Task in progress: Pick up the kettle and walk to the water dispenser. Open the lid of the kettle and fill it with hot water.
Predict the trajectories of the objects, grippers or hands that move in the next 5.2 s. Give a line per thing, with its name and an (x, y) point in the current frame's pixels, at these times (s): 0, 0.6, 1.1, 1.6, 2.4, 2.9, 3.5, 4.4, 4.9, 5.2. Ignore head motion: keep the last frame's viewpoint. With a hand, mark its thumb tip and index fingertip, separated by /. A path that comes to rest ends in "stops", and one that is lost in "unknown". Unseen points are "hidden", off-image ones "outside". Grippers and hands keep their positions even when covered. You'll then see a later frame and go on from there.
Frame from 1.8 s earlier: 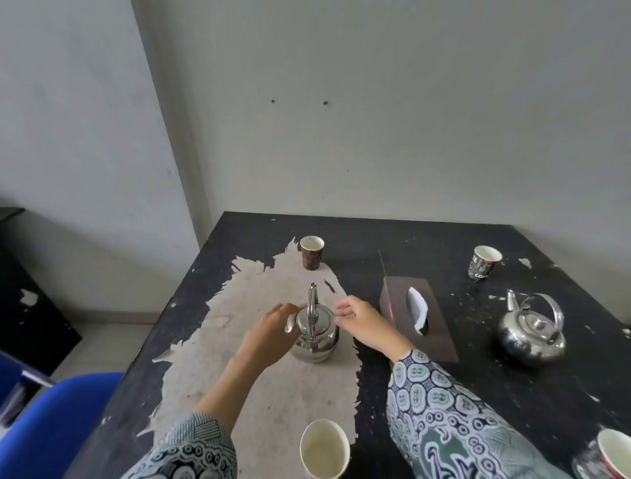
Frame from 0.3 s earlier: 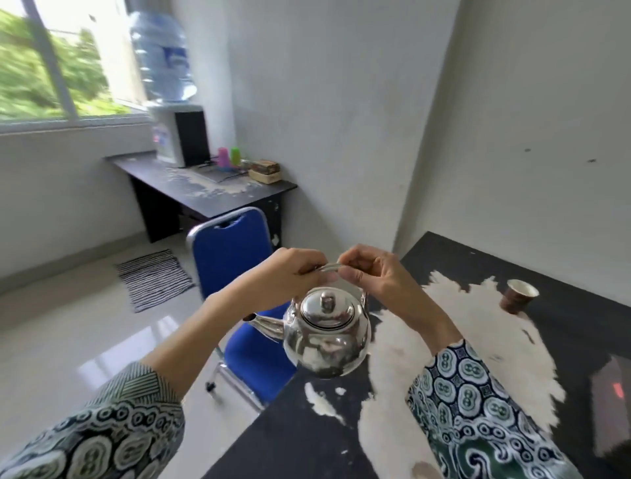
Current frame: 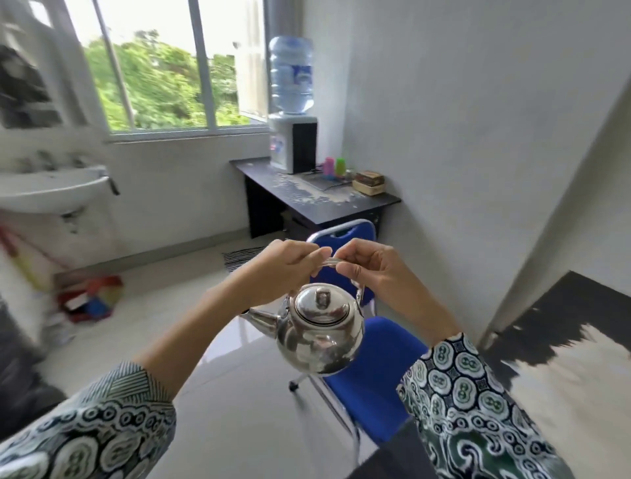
shiny steel kettle: (320, 331) (224, 231) (224, 183) (232, 154) (256, 154) (257, 154) (260, 156) (260, 163) stops
round steel kettle lid with knob: (322, 303) (225, 218) (227, 177) (236, 151) (258, 152) (260, 154) (262, 154) (261, 154) (260, 150) (259, 147)
left hand: (330, 250)/(313, 279) (222, 184)/(208, 200) (227, 153)/(220, 163) (238, 138)/(230, 142) (259, 144)/(255, 147) (262, 147)/(259, 149) (257, 156)/(256, 156) (263, 163)/(268, 157) stops
right hand: (337, 270)/(332, 266) (229, 195)/(227, 194) (231, 160)/(230, 160) (239, 142)/(239, 143) (261, 146)/(260, 146) (263, 149)/(262, 148) (260, 158)/(260, 157) (262, 159)/(267, 160) stops

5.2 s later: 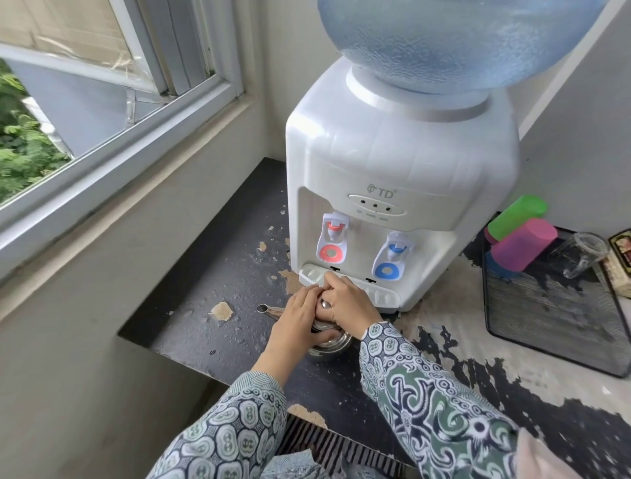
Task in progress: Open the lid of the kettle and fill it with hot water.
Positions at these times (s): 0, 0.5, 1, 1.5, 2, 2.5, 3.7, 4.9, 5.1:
shiny steel kettle: (325, 333) (327, 330) (325, 326) (325, 323) (324, 308) (327, 289) (326, 279) stops
round steel kettle lid with knob: (325, 307) (331, 301) (380, 355) (377, 362) stops
left hand: (339, 331)/(324, 284) (341, 334)/(322, 288) (341, 338)/(324, 290) (341, 352)/(316, 290) (321, 348)/(311, 272) (322, 320)/(316, 249) (321, 313)/(305, 241) stops
right hand: (315, 306)/(328, 313) (323, 290)/(339, 301) (374, 353)/(383, 350) (352, 325)/(362, 318) (342, 303)/(352, 285) (345, 283)/(356, 268) (342, 280)/(340, 276) (339, 299)/(339, 281) (339, 300)/(338, 281)

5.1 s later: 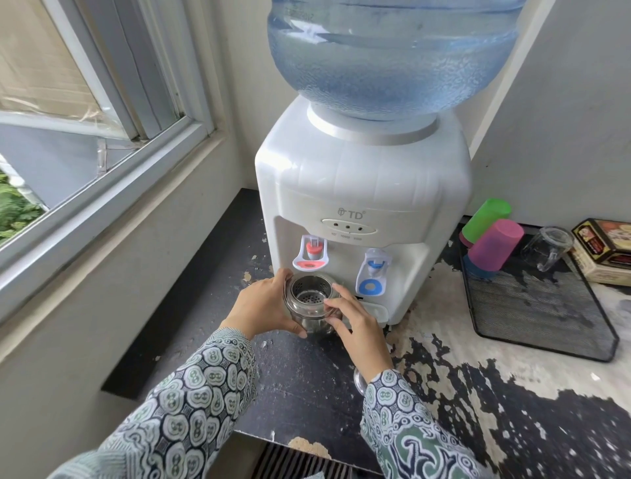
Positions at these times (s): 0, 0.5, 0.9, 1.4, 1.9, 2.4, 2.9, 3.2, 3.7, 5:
shiny steel kettle: (312, 303) (312, 302) (312, 303) (312, 303) (314, 303) (314, 303) (314, 306) (314, 308) (312, 307) (309, 358)
red hot water tap lever: (311, 261) (311, 261) (311, 261) (311, 261) (311, 261) (310, 262) (311, 272) (312, 279) (314, 272) (313, 273)
left hand: (309, 338)/(291, 268) (308, 334)/(292, 267) (308, 333)/(292, 268) (309, 334)/(291, 267) (307, 335)/(293, 269) (308, 334)/(292, 267) (306, 335)/(294, 269) (306, 336)/(290, 278) (307, 338)/(291, 278) (310, 406)/(284, 331)
right hand: (327, 321)/(324, 303) (327, 317)/(326, 300) (327, 317)/(324, 299) (327, 317)/(324, 299) (339, 262)/(335, 283) (317, 256)/(322, 278) (316, 271)/(329, 289) (320, 283)/(330, 296) (323, 279)/(328, 289) (328, 372)/(332, 329)

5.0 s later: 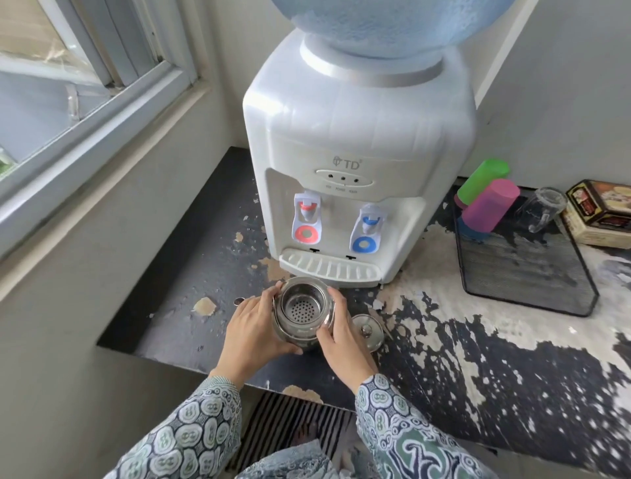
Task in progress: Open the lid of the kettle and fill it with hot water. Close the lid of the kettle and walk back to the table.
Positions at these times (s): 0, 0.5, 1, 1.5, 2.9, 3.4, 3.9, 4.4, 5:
shiny steel kettle: (303, 313) (303, 315) (304, 315) (296, 318) (302, 321) (308, 321) (510, 422) outside hidden
round steel kettle lid with knob: (366, 332) (361, 331) (345, 284) (294, 305) (300, 310) (312, 308) (595, 452) hidden hidden
left hand: (303, 357)/(278, 288) (300, 358)/(277, 289) (303, 357)/(279, 286) (304, 352)/(283, 281) (311, 310)/(290, 302) (306, 299)/(305, 302) (528, 384)/(525, 396) outside unknown
right hand: (321, 326)/(325, 286) (362, 333)/(361, 317) (342, 288)/(346, 280) (297, 310)/(300, 297) (311, 275)/(303, 297) (318, 298)/(326, 307) (543, 389)/(552, 411) outside unknown

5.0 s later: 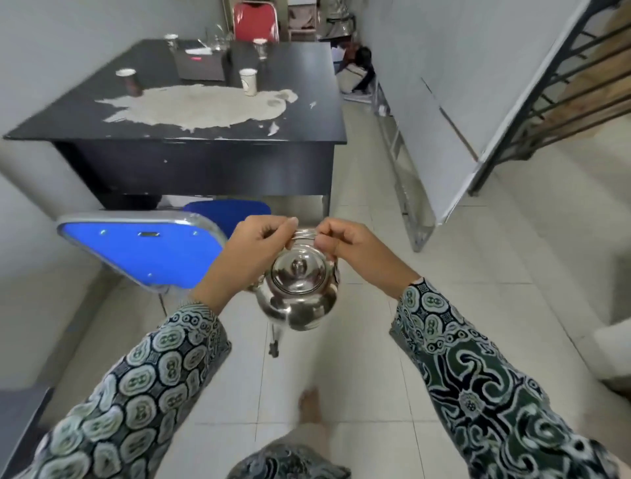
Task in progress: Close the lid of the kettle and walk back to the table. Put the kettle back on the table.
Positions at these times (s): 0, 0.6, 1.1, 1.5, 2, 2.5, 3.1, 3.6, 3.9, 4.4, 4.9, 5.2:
shiny steel kettle: (298, 288) (318, 146) (314, 80) (288, 49) (237, 9) (202, 36) (206, 94) (197, 105) (188, 105) (190, 91) stops
round steel kettle lid with knob: (299, 269) (324, 117) (321, 49) (295, 18) outside (211, 2) (209, 64) (198, 74) (189, 75) stops
left hand: (299, 211)/(284, 242) (327, 74)/(318, 92) (320, 11)/(320, 24) outside outside (233, 13)/outside (226, 69)/(209, 54) (213, 80)/(195, 67) (208, 83)/(188, 68) (212, 73)/(192, 63) (210, 5)/(203, 3) outside
right hand: (316, 230)/(319, 240) (335, 87)/(333, 92) (331, 26)/(321, 30) outside outside outside (210, 45)/(202, 45) (201, 56)/(193, 57) (193, 58)/(186, 57) (204, 46)/(197, 52) (214, 1)/(212, 1) outside

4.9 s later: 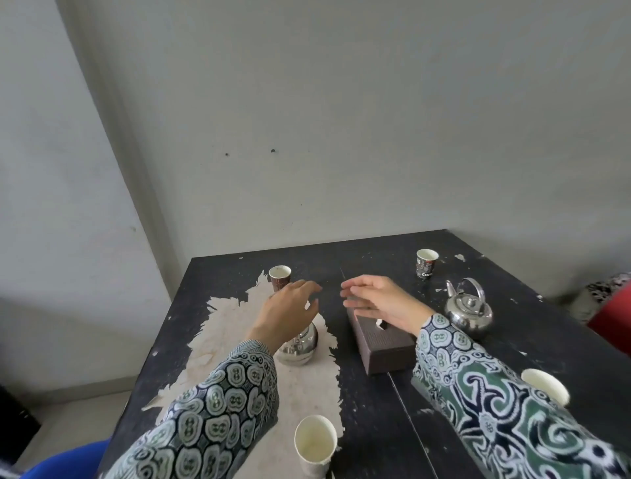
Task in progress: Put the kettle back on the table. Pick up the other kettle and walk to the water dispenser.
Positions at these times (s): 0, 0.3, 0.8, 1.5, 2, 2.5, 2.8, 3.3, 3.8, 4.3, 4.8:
shiny steel kettle: (468, 313) (468, 313) (468, 313) (471, 314) (468, 315) (397, 418) outside hidden hidden hidden hidden
left hand: (316, 296)/(321, 283) (381, 287)/(385, 277) (466, 305)/(463, 295) (479, 348)/(469, 319) (454, 300)/(434, 271) (359, 361)/(364, 371) outside unknown
right hand: (352, 290)/(341, 289) (440, 283)/(430, 281) (512, 297)/(502, 296) (474, 290)/(467, 291) (464, 268)/(467, 284) (371, 321)/(374, 353) outside unknown

